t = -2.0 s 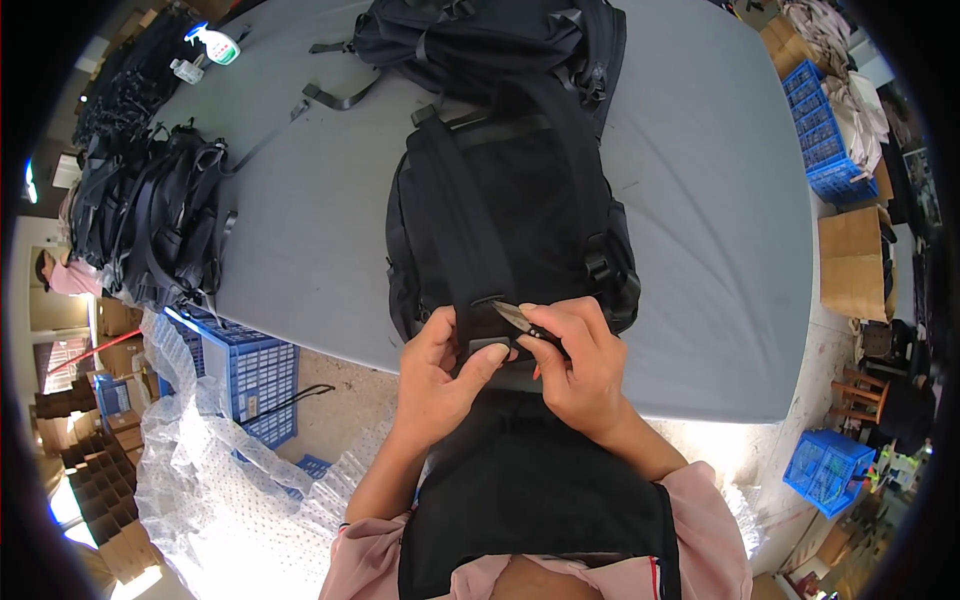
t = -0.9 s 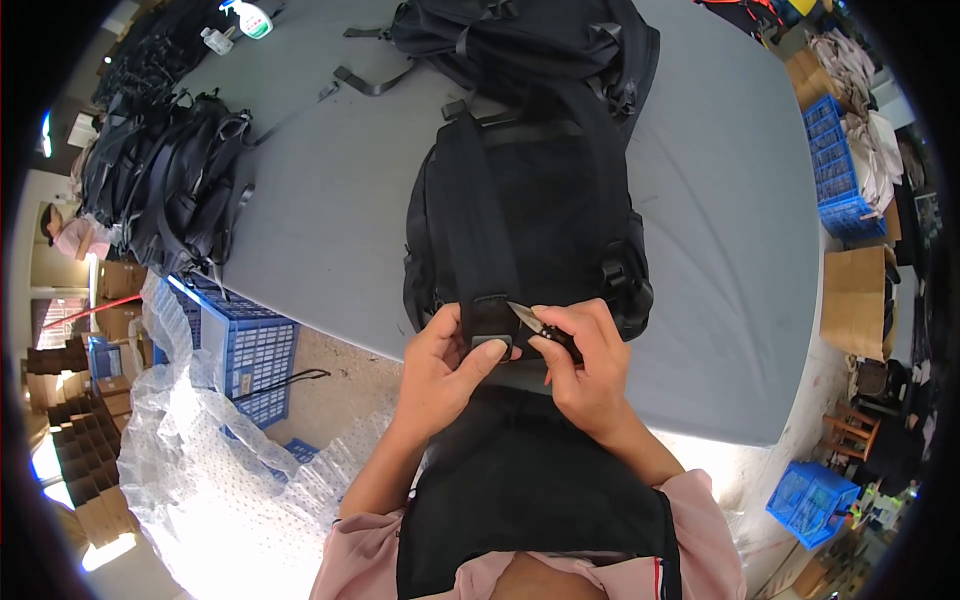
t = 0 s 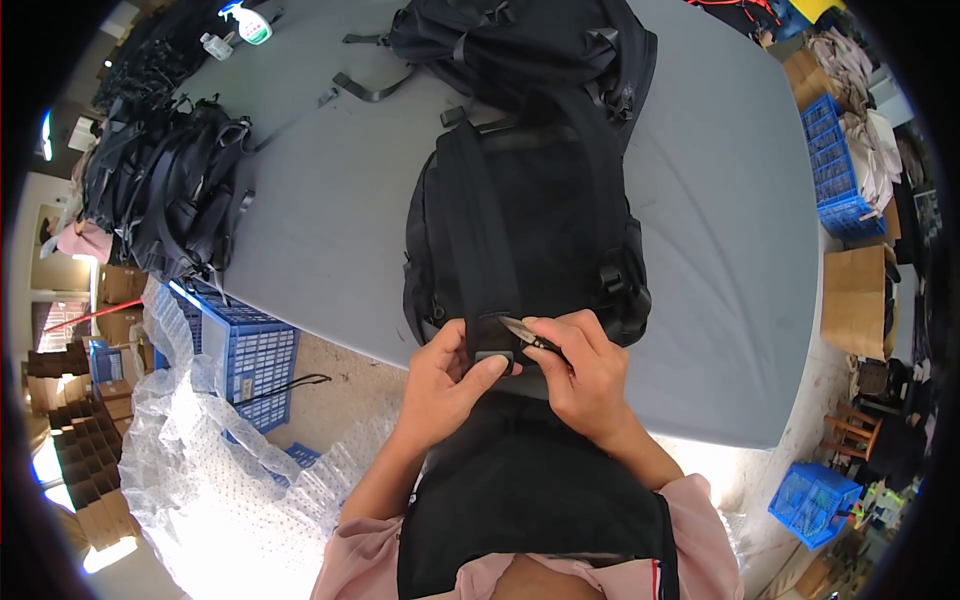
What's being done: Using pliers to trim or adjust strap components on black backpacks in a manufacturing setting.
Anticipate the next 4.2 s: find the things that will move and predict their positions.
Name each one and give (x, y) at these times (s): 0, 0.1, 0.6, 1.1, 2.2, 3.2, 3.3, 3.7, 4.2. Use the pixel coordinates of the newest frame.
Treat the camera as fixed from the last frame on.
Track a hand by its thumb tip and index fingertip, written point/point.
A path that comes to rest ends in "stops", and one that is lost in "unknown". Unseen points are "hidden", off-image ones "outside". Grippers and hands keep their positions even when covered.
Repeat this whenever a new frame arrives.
black backpack: (525, 232) (525, 235) (529, 250) (531, 243) (524, 252) (522, 250) stops
thread snips with orange cord: (533, 339) (532, 341) (514, 345) (503, 274) (538, 318) (543, 272) (535, 252) (518, 279) (522, 347)
left hand: (500, 357)/(499, 330) (494, 360)/(496, 334) (478, 351)/(498, 377) (514, 357)/(489, 337) (505, 342)/(493, 301) (449, 321)/(457, 309) (488, 362)/(487, 342) (500, 371)/(495, 351) (503, 365)/(495, 339)
right hand: (536, 342)/(536, 320) (532, 350)/(532, 326) (487, 305)/(479, 305) (482, 282)/(469, 281) (536, 326)/(535, 303) (510, 286)/(515, 279) (502, 267)/(507, 263) (506, 285)/(518, 263) (522, 351)/(525, 334)

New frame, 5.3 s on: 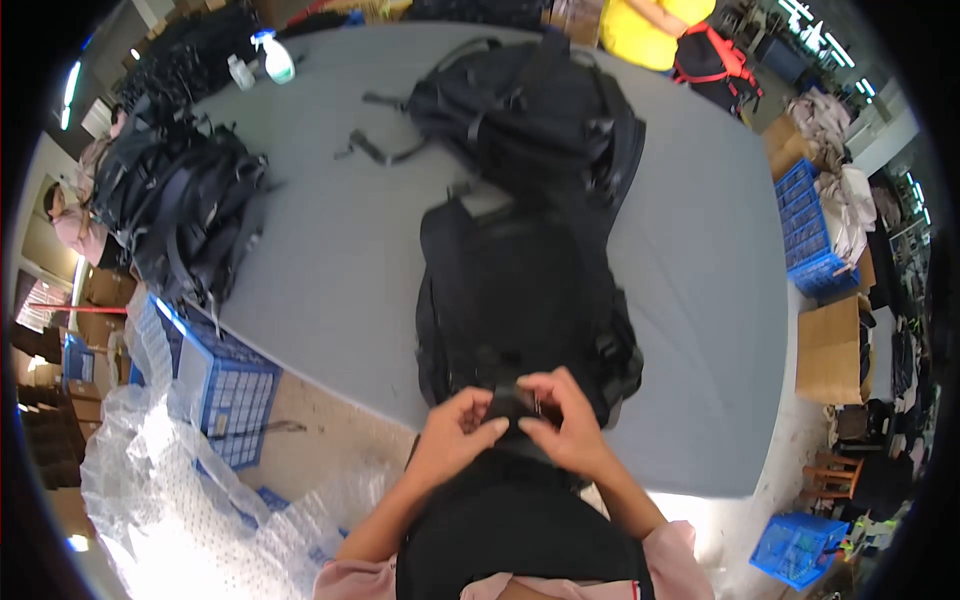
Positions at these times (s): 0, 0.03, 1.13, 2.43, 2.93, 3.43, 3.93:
black backpack: (521, 307) (520, 308) (542, 319) (524, 329) (519, 328) (556, 345) (568, 360)
thread snips with orange cord: (540, 409) (540, 414) (582, 391) (559, 377) (521, 460) (580, 460) (588, 471)
left hand: (504, 424)/(501, 406) (505, 425)/(503, 407) (518, 393)/(520, 388) (449, 339)/(450, 321) (436, 415)/(449, 388) (552, 371)/(568, 375) (591, 379)/(577, 384)
right hand: (526, 419)/(522, 391) (525, 425)/(515, 396) (544, 392)/(548, 387) (550, 394)/(558, 374) (524, 460)/(510, 439) (553, 440)/(612, 413) (563, 456)/(594, 443)

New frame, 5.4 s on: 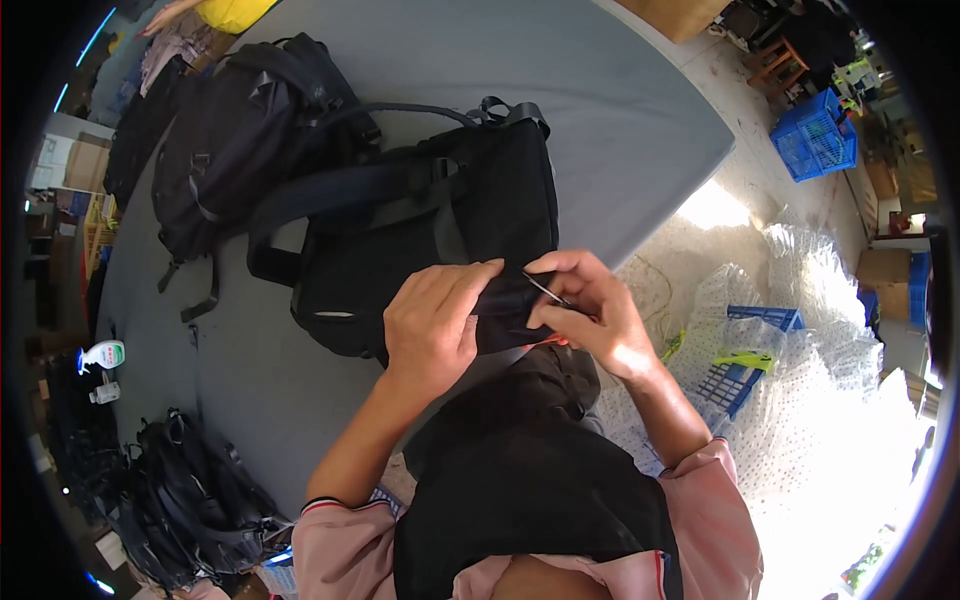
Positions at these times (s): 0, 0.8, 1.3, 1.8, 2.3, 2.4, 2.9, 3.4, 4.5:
black backpack: (427, 240) (423, 249) (423, 248) (424, 248) (425, 246) (425, 246) (405, 274) (397, 285) (420, 300)
thread snips with orange cord: (552, 294) (543, 293) (541, 297) (550, 291) (538, 297) (533, 298) (582, 302) (566, 287) (549, 296)
left hand: (463, 308)/(494, 262) (470, 308)/(492, 282) unknown
right hand: (543, 310)/(544, 265) (569, 291)/(537, 278) (572, 287)/(540, 280) (573, 290)/(548, 274) (574, 294)/(544, 280) (576, 297)/(543, 283) (569, 305)/(566, 282) (537, 277)/(528, 254) (509, 316)/(505, 289)

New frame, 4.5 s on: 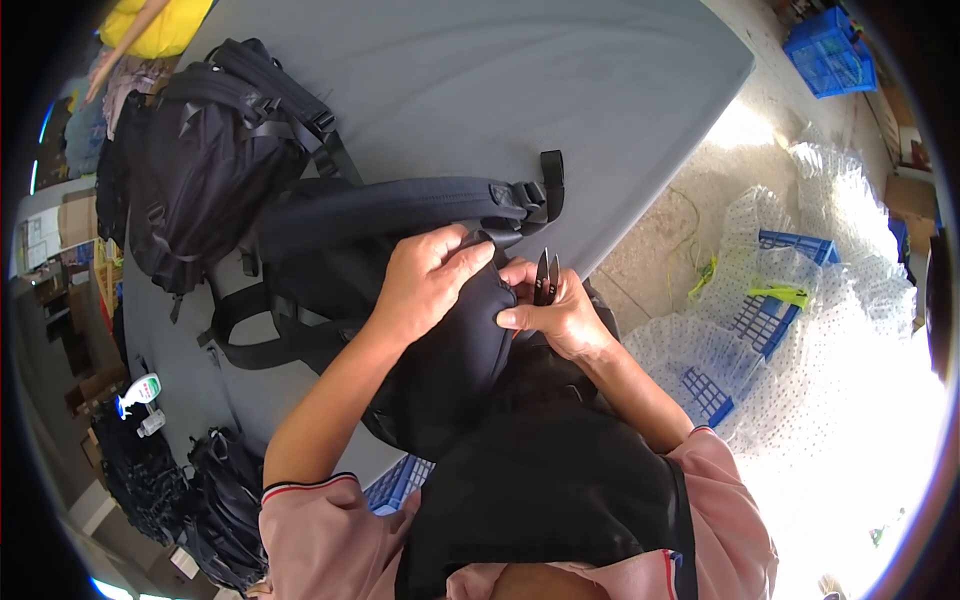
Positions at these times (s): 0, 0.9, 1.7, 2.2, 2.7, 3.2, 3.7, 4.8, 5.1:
black backpack: (398, 315) (411, 331) stops
thread snips with orange cord: (546, 283) (549, 315) (551, 309) (549, 296) (560, 290) (596, 293) (548, 315) (550, 321) (554, 313)
left hand: (485, 246)/(466, 264) (496, 276)/(473, 311) (499, 272)/(476, 307) (497, 271)/(479, 302) (498, 270)/(481, 300) (494, 267)/(476, 297) (496, 266)/(479, 296) (466, 265)/(470, 261) (483, 266)/(467, 261)
right hand: (501, 315)/(494, 282) (556, 328)/(539, 303) (575, 313)/(553, 297) (562, 302)/(535, 285) (557, 314)/(544, 286) (562, 313)/(566, 298) (551, 327)/(546, 303) stops

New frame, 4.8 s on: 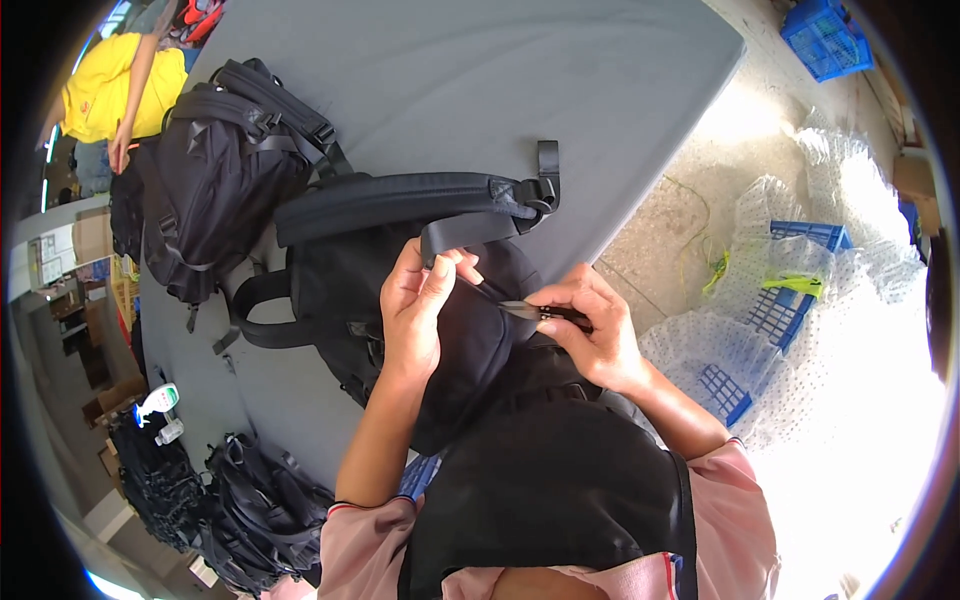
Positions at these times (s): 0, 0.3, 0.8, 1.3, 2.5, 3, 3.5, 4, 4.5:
black backpack: (408, 312) (407, 318) (412, 320) (403, 316) (395, 313) (356, 345) (360, 356) (362, 344) (363, 341)
thread snips with orange cord: (543, 312) (547, 304) (538, 308) (539, 296) (504, 242) (478, 289) (496, 324) (479, 330) (486, 326)
left hand: (454, 258)/(460, 256) (472, 260)/(458, 256) (503, 253)/(472, 255) (503, 248)/(480, 254) (400, 270)/(410, 289) (463, 349)/(401, 343) (449, 369)/(420, 358) (455, 371)/(434, 350) (458, 367)/(439, 346)
right hand: (543, 323)/(536, 302) (545, 319)/(539, 297) (559, 315)/(547, 294) (562, 308)/(545, 291) (483, 261)/(479, 253) (448, 319)/(447, 318) (501, 330)/(492, 303) (487, 332)/(472, 316) (501, 330)/(482, 317)

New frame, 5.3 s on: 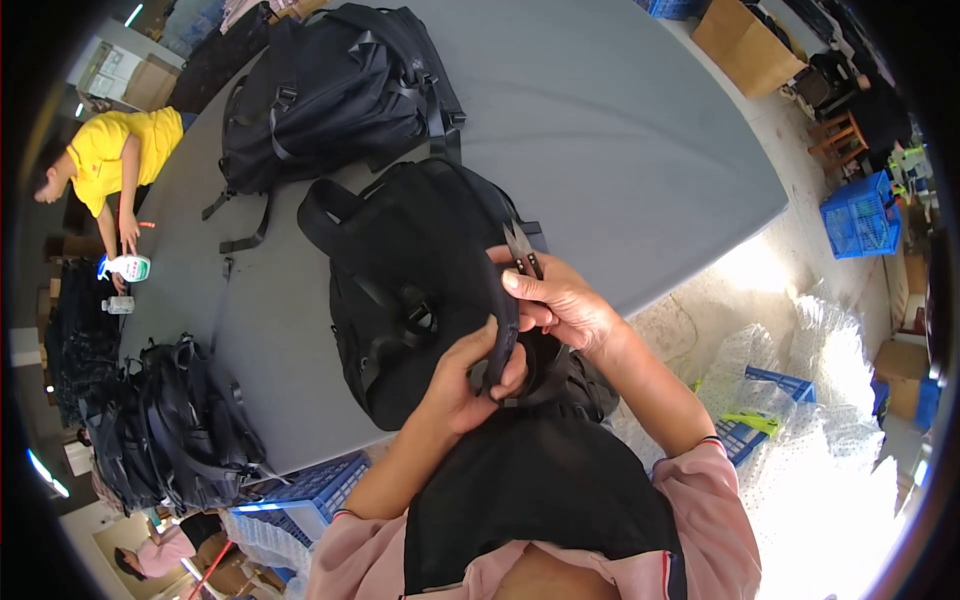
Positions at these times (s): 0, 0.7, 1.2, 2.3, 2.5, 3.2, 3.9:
black backpack: (438, 288) (449, 277) (455, 277) (425, 282) (384, 312) (425, 285) (430, 277)
thread snips with orange cord: (525, 258) (579, 308) (564, 313) (657, 345) (603, 291) (557, 285) (554, 298)
left hand: (493, 328)/(530, 328) (531, 336)/(515, 313) (533, 344)/(517, 316) (433, 280)/(404, 265) (551, 315)/(556, 299) (498, 292)/(505, 259) (503, 293)/(510, 269)
right hand: (504, 267)/(489, 262) (570, 307)/(583, 273) (560, 318)/(568, 299) (609, 358)/(609, 353) (574, 297)/(571, 278) (550, 295)/(555, 267) (550, 306)/(554, 281)

